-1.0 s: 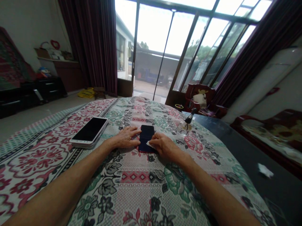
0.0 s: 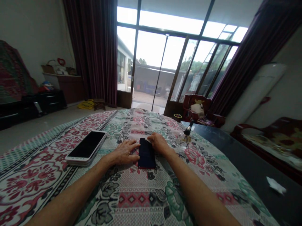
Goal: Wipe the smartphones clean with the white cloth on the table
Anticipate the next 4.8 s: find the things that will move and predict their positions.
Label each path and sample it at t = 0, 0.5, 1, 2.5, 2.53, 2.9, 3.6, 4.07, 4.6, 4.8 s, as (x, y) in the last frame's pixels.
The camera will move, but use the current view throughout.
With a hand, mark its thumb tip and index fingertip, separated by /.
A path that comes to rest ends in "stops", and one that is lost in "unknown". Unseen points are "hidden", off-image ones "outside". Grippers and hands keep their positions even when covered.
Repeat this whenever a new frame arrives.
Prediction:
white cloth: (150, 140) (161, 145) (165, 145) (160, 146) (160, 146) (161, 150) (161, 151) (144, 166) (145, 170) (145, 169)
left hand: (138, 157)/(140, 145) (138, 157)/(140, 145) (138, 157)/(140, 145) (139, 158)/(138, 143) (139, 158)/(138, 143) (139, 158)/(140, 143) (138, 171)/(141, 146) unknown
right hand: (152, 141)/(148, 142) (147, 141)/(144, 143) (151, 140)/(147, 142) (144, 146)/(141, 148) (144, 146)/(141, 149) (144, 154)/(140, 155) (146, 156)/(140, 160) (149, 164)/(144, 169) (150, 167)/(147, 174) (151, 167)/(149, 175)

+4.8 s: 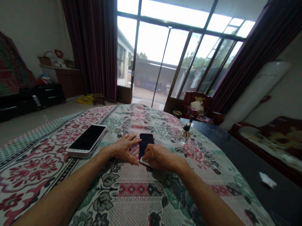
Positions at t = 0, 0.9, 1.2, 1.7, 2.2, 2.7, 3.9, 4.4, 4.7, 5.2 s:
white cloth: (144, 162) (144, 160) (161, 149) (161, 151) (161, 151) (162, 155) (168, 154) (169, 158) (164, 151) (160, 138)
left hand: (136, 165)/(140, 140) (135, 165)/(140, 140) (136, 165)/(140, 140) (136, 165)/(140, 140) (136, 165)/(141, 140) (139, 155)/(141, 141) stops
right hand: (150, 160)/(148, 167) (149, 157)/(144, 162) (145, 151)/(143, 156) (147, 158)/(142, 163) (150, 164)/(139, 162) (150, 165)/(140, 164) (154, 158)/(146, 157) (154, 162)/(146, 161) (152, 151)/(145, 151) (148, 137)/(144, 138)

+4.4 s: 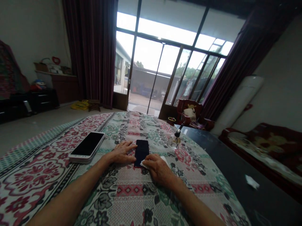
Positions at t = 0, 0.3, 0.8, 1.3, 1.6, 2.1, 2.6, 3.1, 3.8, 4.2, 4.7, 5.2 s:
white cloth: (161, 161) (157, 155) (154, 144) (156, 152) (157, 160) (159, 166) (158, 162) (154, 150) (154, 147) (155, 147) (155, 150) (159, 155)
right hand: (148, 165)/(141, 165) (146, 156)/(140, 156) (143, 143)/(139, 144) (141, 150)/(137, 151) (140, 157)/(137, 159) (141, 166)/(136, 166) (142, 161)/(136, 161) (140, 149)/(135, 150) (143, 145)/(137, 143) (143, 144)/(138, 143) (144, 149)/(137, 148) (146, 157)/(140, 156)

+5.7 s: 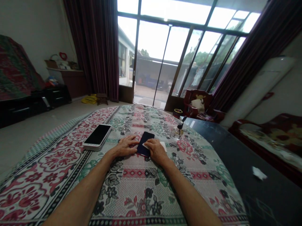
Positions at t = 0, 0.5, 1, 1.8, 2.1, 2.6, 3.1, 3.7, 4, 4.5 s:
red smartphone with dark screen: (145, 144) (146, 145) (147, 143) (145, 144) (145, 144) (149, 145) (152, 147) (146, 145) (143, 145) (142, 146)
white cloth: (161, 146) (163, 146) (165, 146) (162, 148) (163, 147) (152, 145) (154, 147) (164, 148) (162, 146) (161, 145)
left hand: (135, 150)/(140, 143) (140, 154)/(140, 148) (146, 153)/(144, 137) (133, 146)/(140, 138) (137, 148)/(141, 139) (145, 150)/(143, 136) (146, 152)/(155, 137) (143, 154)/(142, 142) stops
right hand: (149, 147)/(143, 145) (151, 145)/(145, 144) (154, 145)/(147, 144) (149, 147)/(143, 147) (150, 147)/(144, 147) (157, 147)/(150, 147) (157, 148)/(153, 150) (152, 147)/(148, 149) (147, 146)/(144, 147) (146, 146)/(142, 145)

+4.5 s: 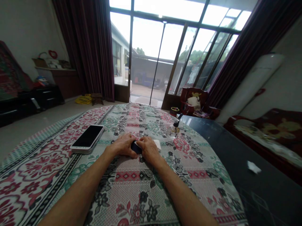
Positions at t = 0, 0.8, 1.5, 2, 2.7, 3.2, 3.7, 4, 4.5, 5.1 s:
red smartphone with dark screen: (136, 147) (139, 145) (137, 141) (131, 137) (131, 138) (137, 142) (137, 146) (132, 143) stops
white cloth: (156, 144) (149, 141) (148, 138) (142, 137) (142, 138) (147, 141) (148, 137) (145, 142) (144, 144) (146, 142)
left hand: (135, 156)/(136, 142) (139, 153)/(140, 140) (139, 149)/(140, 138) (135, 144)/(135, 136) (135, 145)/(135, 137) (138, 151)/(138, 138) (132, 152)/(139, 138) (119, 135)/(122, 131) (120, 137)/(122, 132) (137, 140)/(132, 131)
right hand: (141, 146)/(137, 145) (151, 140)/(146, 137) (149, 137)/(144, 134) (146, 139)/(141, 136) (146, 140)/(140, 137) (149, 139)/(144, 136) (151, 138)/(146, 135) (149, 141)/(143, 140) (148, 143)/(142, 142) (150, 142)/(143, 142)

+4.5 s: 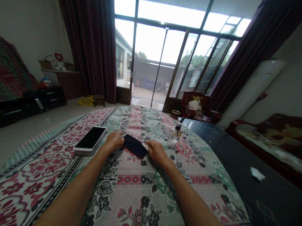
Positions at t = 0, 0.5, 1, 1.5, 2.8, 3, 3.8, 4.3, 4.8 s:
white cloth: (146, 147) (148, 145) (151, 141) (150, 143) (150, 141) (146, 142) (146, 142) (151, 141) (148, 142)
left hand: (122, 139)/(124, 134) (139, 142)/(134, 134) (141, 153)/(141, 137) (139, 154)/(136, 143) (142, 144)/(146, 140) (141, 144)/(145, 141) unknown
right hand: (150, 146)/(144, 145) (152, 145)/(145, 144) (155, 142)/(150, 140) (154, 143)/(151, 142) (150, 134)/(148, 132) (149, 134)/(147, 133) (150, 135)/(149, 135) (152, 134)/(152, 133) (151, 134)/(151, 134)

